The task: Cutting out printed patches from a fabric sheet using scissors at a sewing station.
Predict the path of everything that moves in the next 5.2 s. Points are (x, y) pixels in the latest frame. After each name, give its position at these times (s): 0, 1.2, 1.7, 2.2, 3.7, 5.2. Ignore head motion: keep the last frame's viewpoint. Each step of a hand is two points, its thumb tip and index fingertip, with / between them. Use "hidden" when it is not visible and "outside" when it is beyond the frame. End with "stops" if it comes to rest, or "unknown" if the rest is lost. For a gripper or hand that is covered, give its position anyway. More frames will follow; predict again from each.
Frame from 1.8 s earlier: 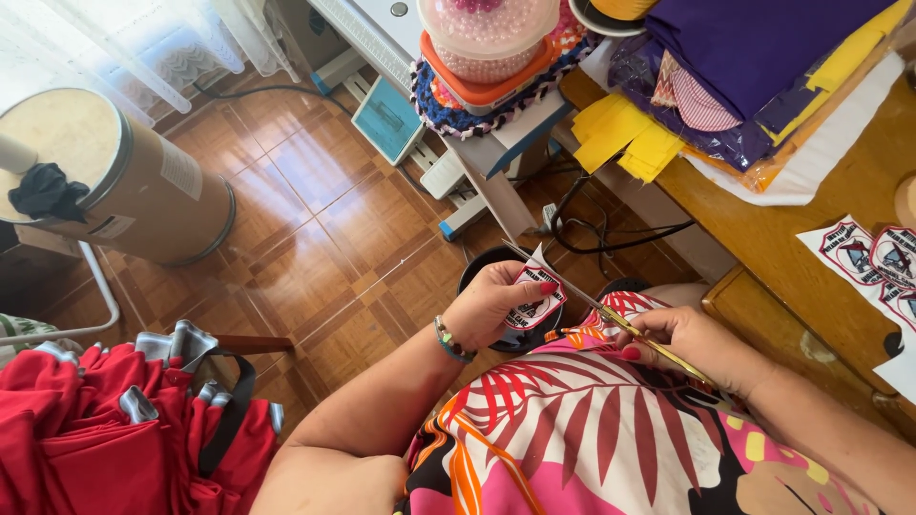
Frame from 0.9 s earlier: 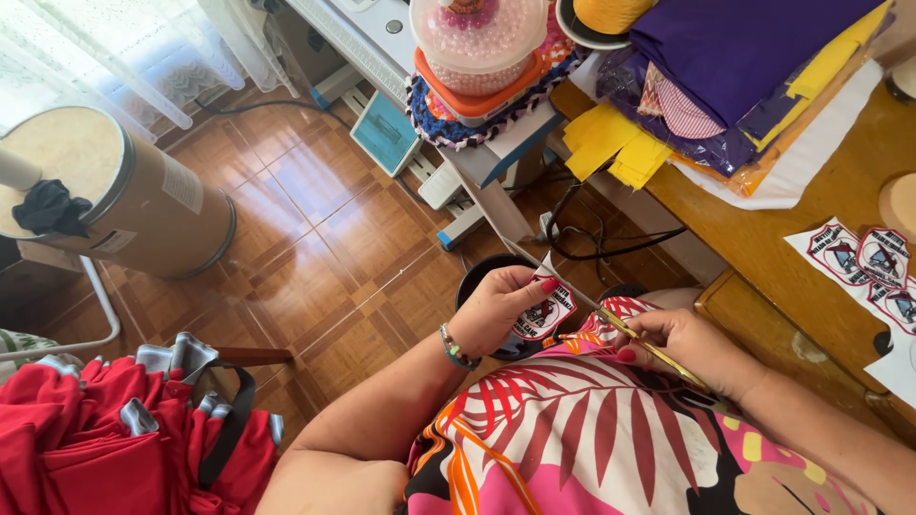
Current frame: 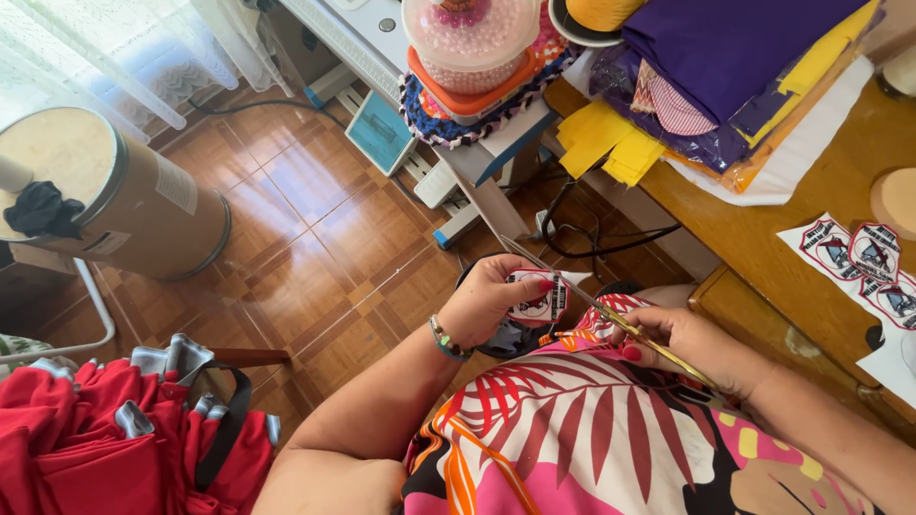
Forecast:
gold-handled scissors: (604, 309) (603, 309) (603, 309) (602, 306) (582, 302) outside
single red-bordered printed patch: (538, 295) (541, 294) (540, 296) (555, 300) (533, 308) (895, 186)
left hand: (550, 282)/(546, 277) (553, 280)/(551, 277) (553, 283)/(550, 279) (565, 281)/(562, 277) (538, 281)/(535, 286) (861, 247)/(859, 207)
right hand: (617, 348)/(610, 338) (615, 344)/(608, 332) (615, 345)/(608, 336) (608, 345)/(603, 331) (602, 336)/(606, 338) outside

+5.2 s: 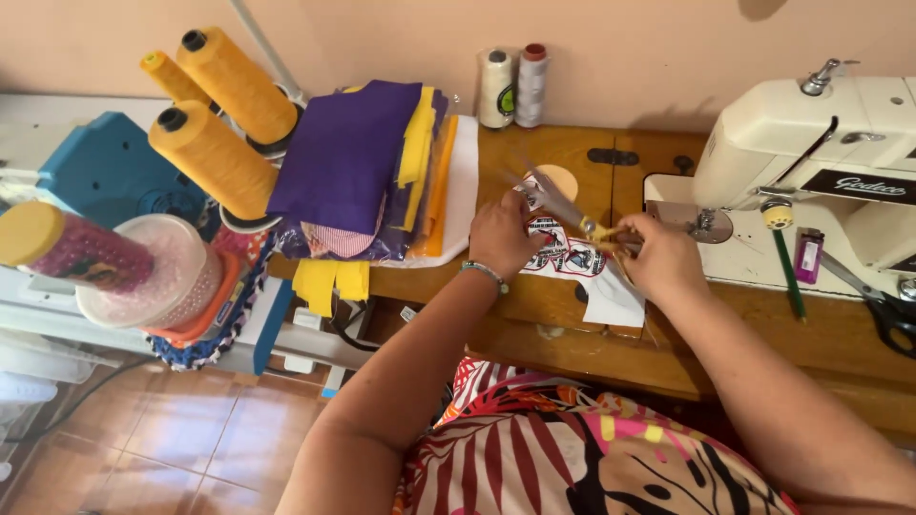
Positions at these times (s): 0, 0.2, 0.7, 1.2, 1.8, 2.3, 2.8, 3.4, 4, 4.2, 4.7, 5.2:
gold-handled scissors: (587, 226) (596, 237) (631, 259) (719, 240) (590, 234) (415, 417) (399, 417) (419, 403) (428, 413) stops
white fabric strip with two patches: (590, 272) (590, 272) (599, 288) (688, 319) (445, 319) (299, 428) (320, 417) (322, 408) (239, 435) (249, 435) (254, 434) (267, 426)
single red-bordered printed patch: (545, 237) (545, 237) (540, 235) (526, 242) stops
left hand: (544, 240)/(523, 218) (542, 231)/(532, 217) (523, 221)/(510, 209) (579, 266)/(572, 215) (460, 361)/(455, 344) (282, 448)/(299, 440) (286, 430)/(290, 418) (291, 425)/(299, 419) (246, 440)/(255, 428) (255, 441)/(266, 423) (256, 440)/(259, 423) (275, 430)/(278, 413)
right hand: (617, 261)/(618, 229) (625, 263)/(624, 236) (645, 290)/(641, 257) (704, 300)/(694, 265) (596, 291)/(584, 256) (437, 450)/(434, 442) (419, 447)/(410, 429) (440, 436)/(435, 425) (455, 448)/(442, 434) (453, 445)/(445, 430) stops

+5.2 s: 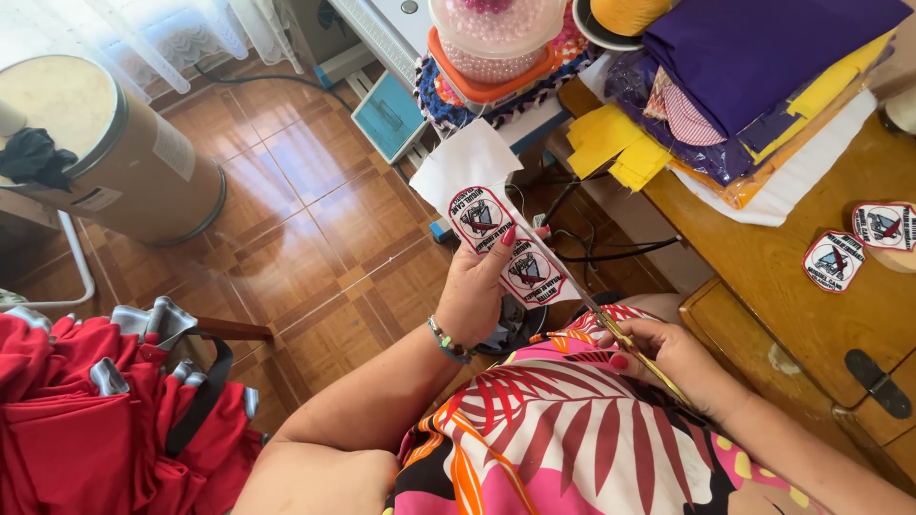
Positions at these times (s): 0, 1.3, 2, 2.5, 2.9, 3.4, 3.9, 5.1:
gold-handled scissors: (601, 316) (607, 311) (606, 309) (604, 309) (607, 308) (611, 307) (616, 311) (618, 305)
white fabric strip with two patches: (484, 219) (507, 230) (523, 238) (537, 244) (542, 249) (549, 252) (552, 253) (567, 261)
left hand: (513, 229)/(518, 217) (532, 240)/(539, 228) (548, 253)/(555, 241) (561, 261)/(568, 252) (567, 262)/(577, 256) (575, 266)/(587, 261) (580, 267)/(591, 263) (594, 279)/(604, 272)
right hand: (605, 357)/(601, 341) (604, 350)/(599, 337) (603, 347)/(601, 336) (597, 341)/(593, 325) (595, 347)/(593, 324) (595, 340)/(594, 318) (599, 339)/(597, 316) (609, 335)/(600, 310)

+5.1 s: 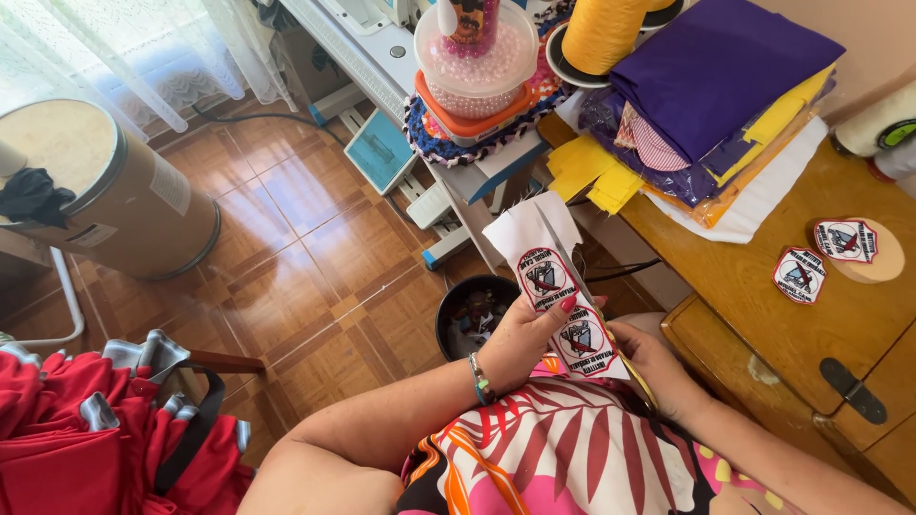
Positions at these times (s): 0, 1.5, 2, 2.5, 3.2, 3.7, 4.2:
gold-handled scissors: (603, 323) (602, 314) (604, 315) (607, 293) (559, 293) (556, 292) (562, 298)
white fabric strip with two patches: (551, 282) (562, 292) (549, 288) (559, 245) (512, 281) stops
left hand: (577, 298)/(586, 292) (563, 280)/(563, 276) (558, 269)/(550, 265) (569, 248)/(563, 246) (528, 265)/(518, 271) stops
right hand: (595, 353)/(586, 329) (598, 349)/(593, 338) (597, 348)/(597, 339) (598, 332)/(592, 319) (557, 334)/(550, 322) (549, 332)/(543, 320) (565, 338)/(559, 334)

